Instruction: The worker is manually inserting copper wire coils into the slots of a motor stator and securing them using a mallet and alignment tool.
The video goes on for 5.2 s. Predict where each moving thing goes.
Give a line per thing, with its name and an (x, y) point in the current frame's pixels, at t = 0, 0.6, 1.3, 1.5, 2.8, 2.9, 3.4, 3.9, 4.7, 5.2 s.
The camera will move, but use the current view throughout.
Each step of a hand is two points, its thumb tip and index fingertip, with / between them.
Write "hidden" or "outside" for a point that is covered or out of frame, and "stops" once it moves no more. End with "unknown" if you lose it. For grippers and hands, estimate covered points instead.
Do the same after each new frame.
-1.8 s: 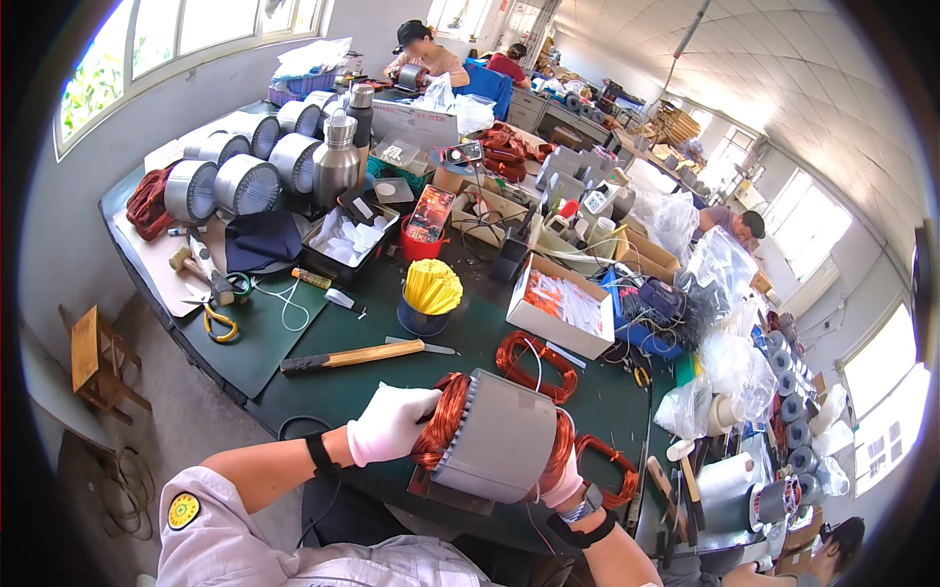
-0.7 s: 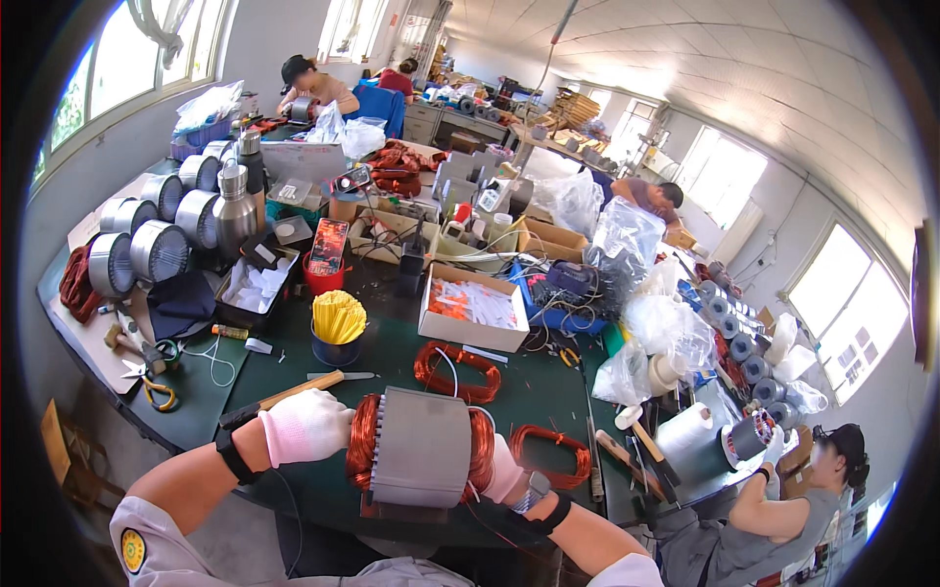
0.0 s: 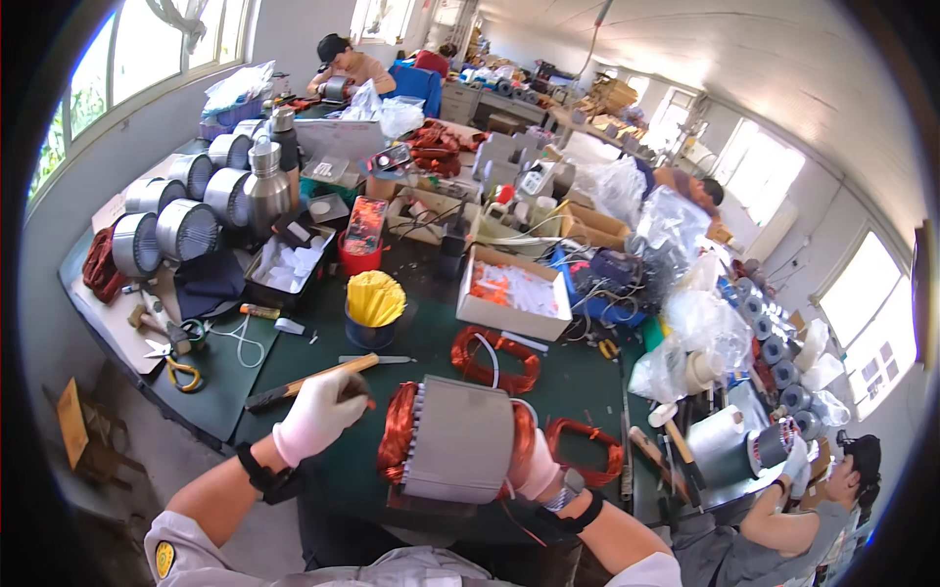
grey motor stator with copper windings: (458, 440) (424, 455) (429, 470) (434, 469) (465, 443) (467, 445) (489, 441) (491, 447) (463, 446) (490, 447)
left hand: (354, 400)/(360, 399) (485, 272)/(477, 267) (376, 231)/(353, 192) (380, 235)/(361, 194) (400, 447)/(403, 426) (405, 458)/(411, 428) (413, 443)/(413, 426) (417, 447)/(415, 439) (412, 442)/(412, 434) (408, 445)/(410, 430)
right hand: (481, 445)/(477, 413) (467, 472)/(472, 467) (472, 482)/(466, 465) (478, 477)/(469, 454) (494, 449)/(484, 422) (491, 454)/(484, 422) (530, 473)/(511, 446) (530, 462)/(519, 441) (498, 458)/(498, 427) (563, 428)/(548, 414)

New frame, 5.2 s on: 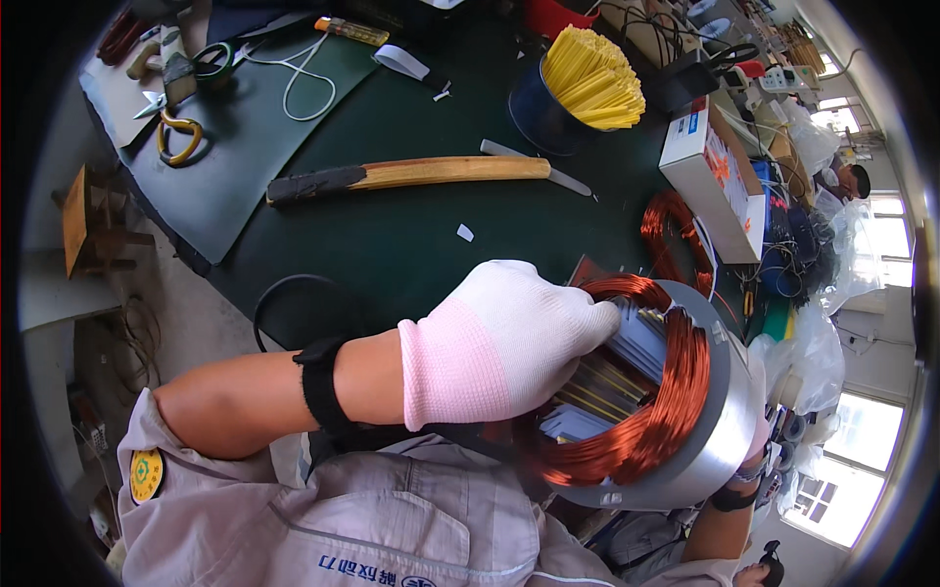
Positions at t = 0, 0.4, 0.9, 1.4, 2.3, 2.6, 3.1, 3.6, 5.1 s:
grey motor stator with copper windings: (646, 393) (640, 383) (643, 402) (630, 405) (472, 262) (469, 254) (585, 353) (637, 389) (640, 391)
thin metal presser tool with angled foot: hidden hidden hidden hidden (707, 435) (704, 393) (704, 393) hidden hidden
slim dark-handled alignment tool: hidden hidden hidden hidden hidden hidden (705, 456) (724, 505) (702, 430)
left hand: (558, 355)/(579, 338) (568, 334)/(585, 318) (580, 343)/(592, 327) (557, 324)/(580, 312) (410, 214)/(448, 192) (407, 189)/(449, 176) (548, 313)/(572, 262) (585, 331)/(604, 318) (584, 356)/(607, 336)
right hand: (711, 403)/(697, 363) (723, 386)/(713, 352) (708, 383)/(686, 355) (670, 446)/(694, 412) (681, 470)/(691, 466) (702, 450)/(708, 449) (705, 468)/(707, 469) (718, 499)/(731, 480) (683, 478)/(693, 459)

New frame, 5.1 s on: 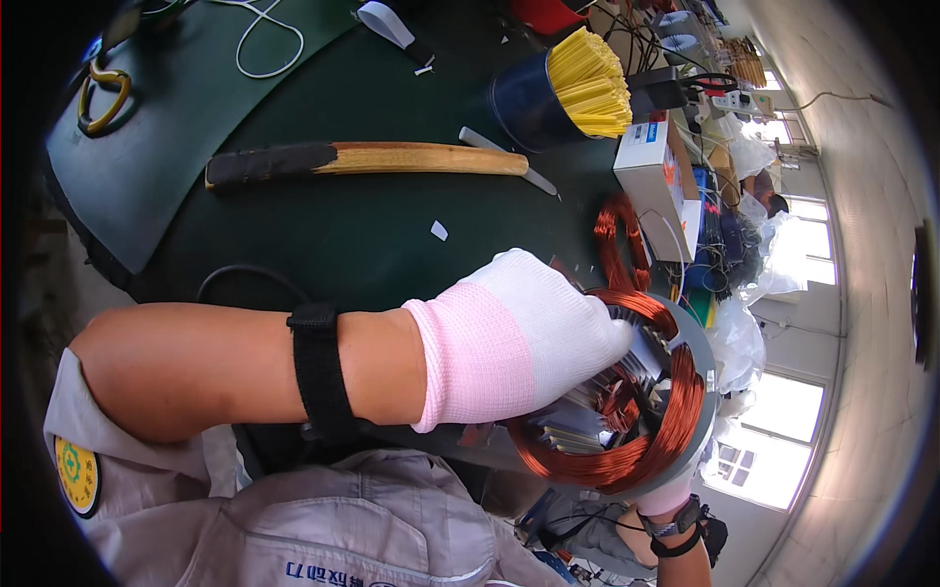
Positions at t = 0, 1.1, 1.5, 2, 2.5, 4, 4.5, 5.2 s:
left hand: (554, 361)/(576, 340) (548, 342)/(558, 332) (562, 323)/(579, 282) (559, 333)/(566, 300) (563, 341)/(569, 303) (563, 342)/(566, 299) (553, 341)/(563, 299) (559, 334)/(574, 296)
right hand: (632, 453)/(639, 435) (661, 475)/(664, 458) (668, 481)/(675, 472) (640, 441)/(642, 424) (646, 459)/(648, 438) (657, 469)/(660, 459) (635, 441)/(638, 418) (619, 419)/(625, 399)

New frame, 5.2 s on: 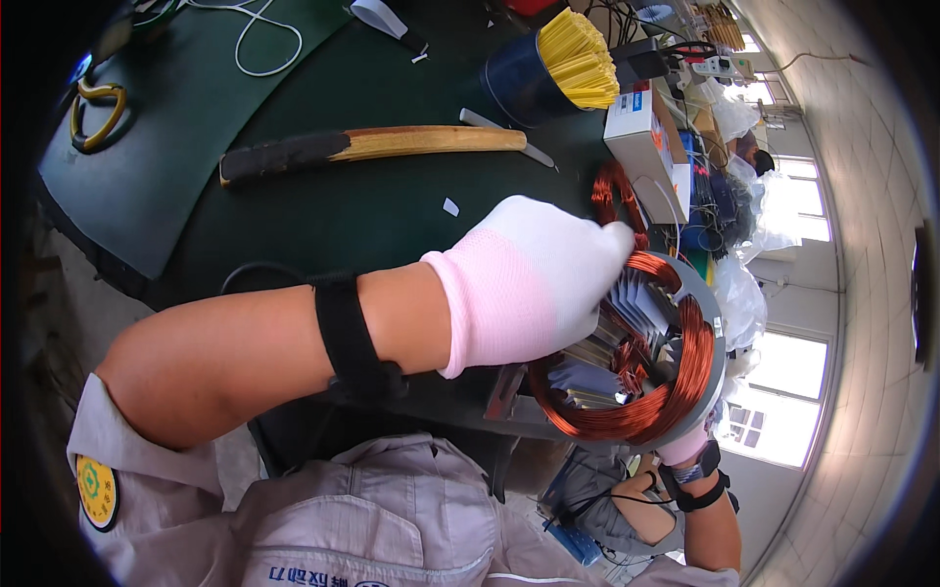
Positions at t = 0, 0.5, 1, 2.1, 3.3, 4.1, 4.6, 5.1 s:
right hand: (634, 382)/(638, 362) (639, 370)/(645, 343) (673, 422)/(673, 418) (651, 404)/(656, 382) (655, 395)/(663, 377) (682, 422)/(684, 419) (654, 399)/(655, 373) (647, 389)/(645, 355)

